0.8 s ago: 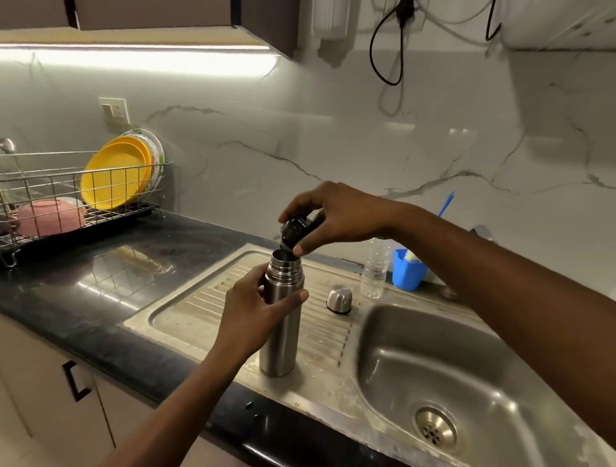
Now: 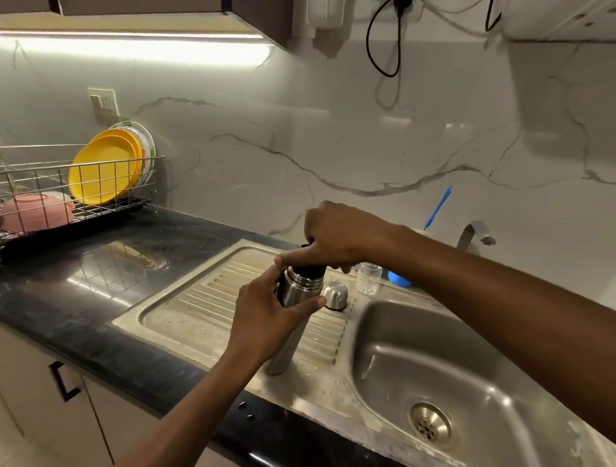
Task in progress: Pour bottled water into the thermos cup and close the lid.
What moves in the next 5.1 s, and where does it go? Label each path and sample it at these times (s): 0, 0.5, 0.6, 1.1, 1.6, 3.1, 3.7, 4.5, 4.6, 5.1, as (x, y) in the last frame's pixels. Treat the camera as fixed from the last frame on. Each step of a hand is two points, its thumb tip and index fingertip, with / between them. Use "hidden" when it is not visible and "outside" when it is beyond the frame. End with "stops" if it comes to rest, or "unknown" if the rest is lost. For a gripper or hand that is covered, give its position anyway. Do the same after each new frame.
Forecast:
steel thermos cup lid: (335, 296) (335, 296) (335, 296) (335, 296) (335, 296) (338, 229) (321, 266) (317, 267) (314, 267) (312, 269)
left hand: (326, 298)/(297, 255) (335, 302)/(311, 261) (331, 302)/(308, 261) (329, 303)/(305, 261) (325, 300)/(305, 266) (326, 300)/(300, 261) (340, 304)/(311, 262) (336, 302)/(314, 265) (336, 301)/(312, 263) (331, 301)/(309, 263)
right hand: (281, 257)/(318, 251) (305, 266)/(307, 257) (290, 255)/(325, 261) (291, 256)/(330, 264) (298, 264)/(312, 259) (327, 229)/(327, 217) (329, 284)/(301, 257) (299, 266)/(301, 250) (320, 276)/(293, 250) (300, 279)/(295, 257)

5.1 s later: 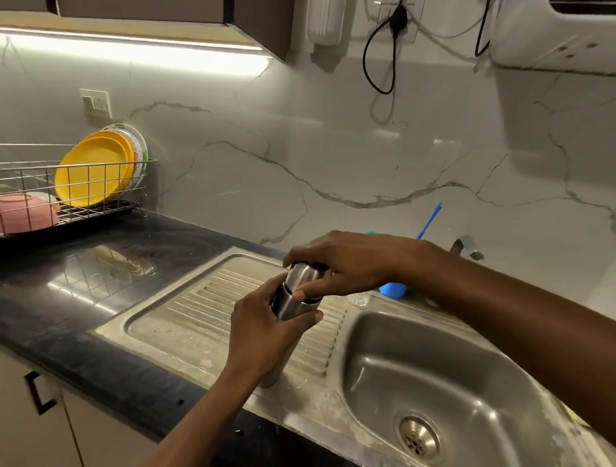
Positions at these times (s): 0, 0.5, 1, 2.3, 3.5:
stainless steel thermos body: (283, 332) (286, 334) (292, 335) (285, 335) (320, 259)
steel thermos cup lid: (306, 280) (313, 280) (320, 288) (309, 280) (321, 214)
left hand: (325, 313)/(303, 274) (330, 318)/(309, 278) (335, 319)/(310, 283) (327, 315)/(308, 278) (338, 233)/(316, 221)
right hand: (295, 291)/(290, 268) (303, 289)/(294, 263) (292, 270)/(339, 278) (301, 288)/(304, 266) (429, 282)/(423, 314)

